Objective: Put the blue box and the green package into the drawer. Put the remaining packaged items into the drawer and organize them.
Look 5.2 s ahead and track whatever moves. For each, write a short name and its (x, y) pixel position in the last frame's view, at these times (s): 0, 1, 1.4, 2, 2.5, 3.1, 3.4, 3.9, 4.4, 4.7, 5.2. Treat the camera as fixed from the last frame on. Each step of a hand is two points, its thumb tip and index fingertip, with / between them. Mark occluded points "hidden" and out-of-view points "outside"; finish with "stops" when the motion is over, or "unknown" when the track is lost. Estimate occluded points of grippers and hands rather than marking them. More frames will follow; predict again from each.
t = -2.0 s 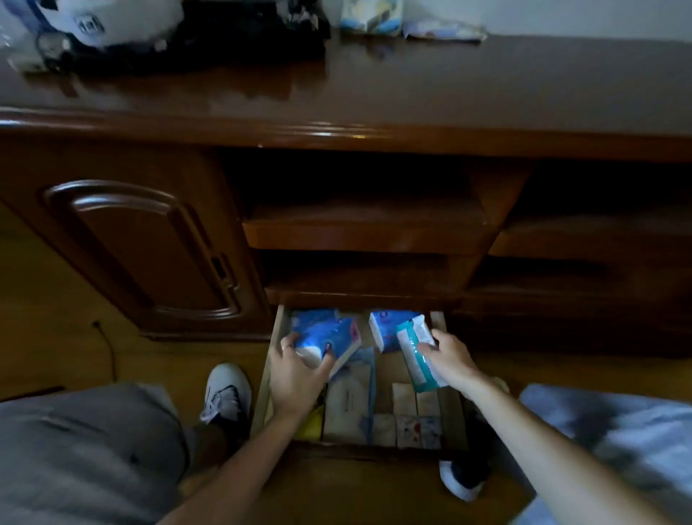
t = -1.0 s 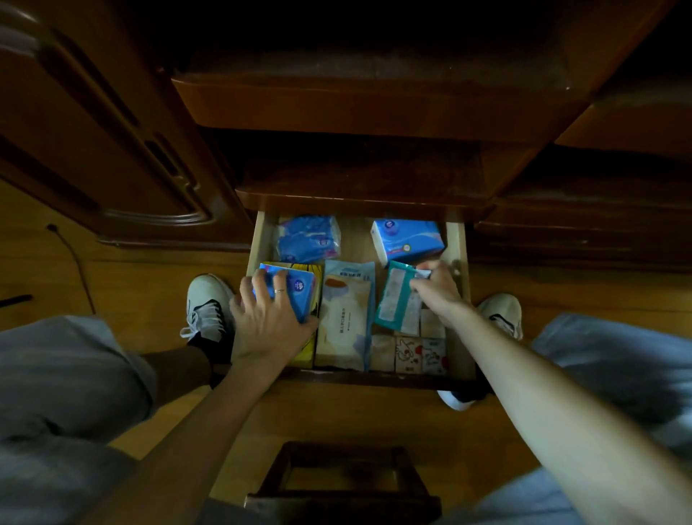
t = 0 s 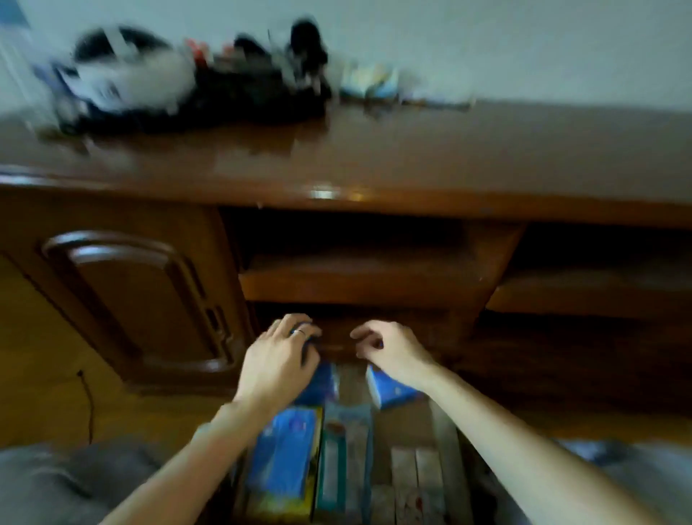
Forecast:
cream and lavender wipes pack: (436, 101) (436, 101) (435, 101) (455, 179) (396, 422) (367, 455) (342, 457) stops
small cream tissue packet: hidden hidden (382, 88) (392, 190) (291, 395) (293, 422) (306, 416) (370, 434) (383, 444) (382, 453) (381, 459)
left hand: (312, 348)/(317, 331) (377, 87)/(375, 65) (385, 101)/(372, 95) (377, 209)/(375, 168) (293, 384)/(303, 381) (295, 432)/(289, 408) (305, 432)/(301, 398) (380, 460)/(365, 408) (353, 476)/(353, 452) (358, 478)/(359, 457) (364, 487)/(362, 459)
right hand: (360, 346)/(351, 339) (414, 103)/(428, 78) (420, 101)/(426, 107) (456, 214)/(449, 169) (404, 390)/(403, 400) (377, 423)/(383, 427) (345, 461)/(354, 446) (369, 441)/(370, 424) (382, 433)/(381, 431) (384, 444)/(383, 446) (376, 459)/(379, 447)

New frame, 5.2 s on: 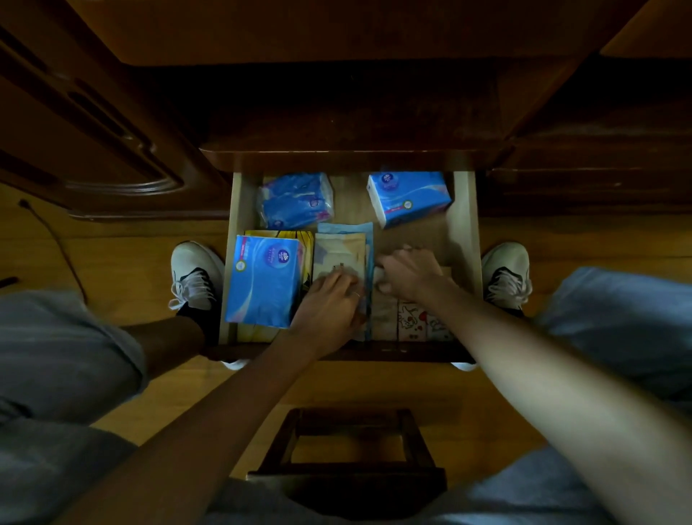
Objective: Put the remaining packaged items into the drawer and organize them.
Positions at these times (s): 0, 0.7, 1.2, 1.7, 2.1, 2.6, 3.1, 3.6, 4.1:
blue tissue pack: (264, 280) (264, 280) (273, 272) (260, 279) (263, 283) (266, 278) (294, 240) (306, 199) (291, 200)
crinkled blue plastic pack: (295, 200) (295, 200) (316, 197) (409, 296) (405, 316) (408, 316) (402, 314) stops
left hand: (364, 314)/(362, 286) (314, 256)/(302, 226) (298, 272)/(253, 231) (301, 269)/(262, 236) (298, 270)/(261, 235) (301, 282)/(225, 235) (314, 274)/(259, 197) (261, 276)/(246, 249) (253, 281)/(245, 250)
right hand: (379, 281)/(383, 269) (347, 212)/(345, 211) (346, 196)/(349, 191) (426, 320)/(447, 279) (408, 328)/(400, 279) (394, 335)/(391, 303) (291, 236)/(316, 233) (325, 185)/(336, 204) (316, 172)/(324, 180)

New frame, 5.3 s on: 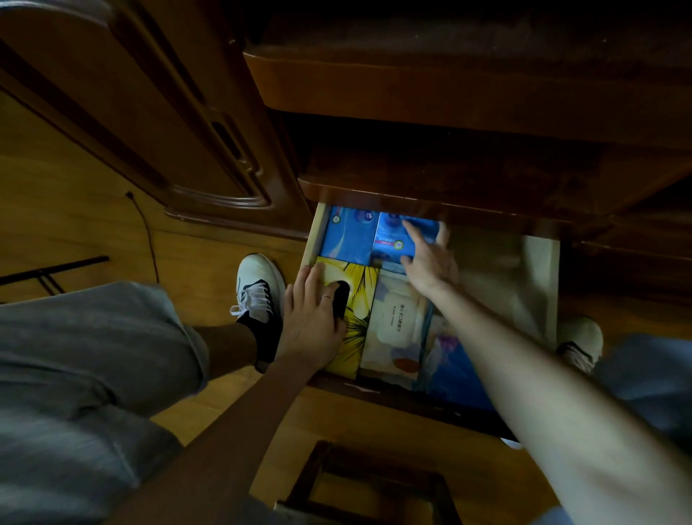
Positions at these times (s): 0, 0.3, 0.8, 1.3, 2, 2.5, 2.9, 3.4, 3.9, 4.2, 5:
pale yellow pack with blue trim: hidden hidden hidden hidden outside outside outside outside hidden (592, 268) (331, 296)
left hand: (338, 317)/(332, 286) (339, 316)/(333, 282) (377, 328)/(376, 293) (377, 356)/(377, 331) unknown
right hand: (403, 255)/(407, 218) (415, 262)/(407, 225) (420, 281)/(435, 253) (390, 329)/(408, 276) unknown

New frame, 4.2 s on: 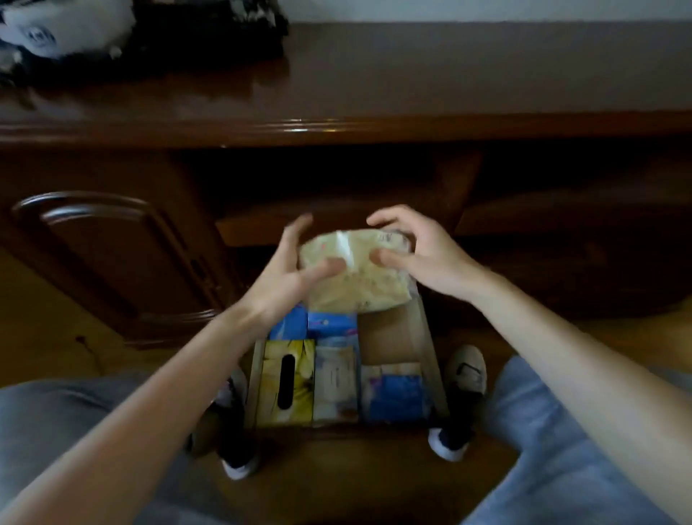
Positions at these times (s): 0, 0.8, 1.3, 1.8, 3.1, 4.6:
crinkled blue plastic pack: (395, 397) (391, 398) (365, 333) (346, 373) (386, 373) (395, 391)
pale yellow pack with blue trim: (356, 271) (281, 359) (301, 348) hidden hidden hidden
left hand: (345, 265)/(317, 220) (277, 372)/(265, 365) (311, 357)/(298, 357) (348, 363)/(336, 365) (352, 377)/(343, 370) (370, 401)/(380, 386)
right hand: (371, 253)/(368, 224) (381, 398)/(382, 373) (377, 328)/(374, 322) (353, 365)/(353, 354) (382, 365)/(384, 367) (415, 397)/(393, 380)

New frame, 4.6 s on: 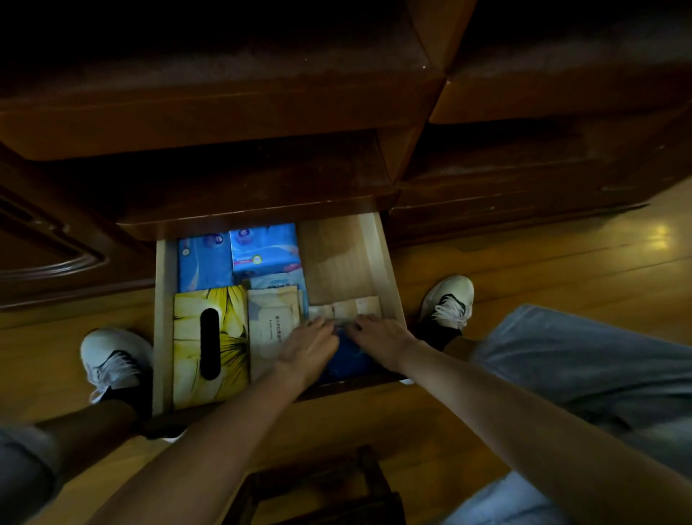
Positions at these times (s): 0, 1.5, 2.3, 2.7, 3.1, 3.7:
crinkled blue plastic pack: (348, 352) (326, 334) stops
wooden drawer: (276, 314) (281, 303) (277, 287) (280, 280) (278, 254) (276, 243)
left hand: (320, 352)/(332, 331) (192, 392)/(219, 363) (184, 351)/(141, 363) (173, 348)/(163, 353) (168, 292)/(163, 300) (236, 278)/(162, 290)
right hand: (374, 342)/(347, 323) (361, 358)/(351, 344) (379, 300)/(424, 284) (388, 302)/(407, 307) (374, 257)/(393, 261) (319, 261)/(382, 253)

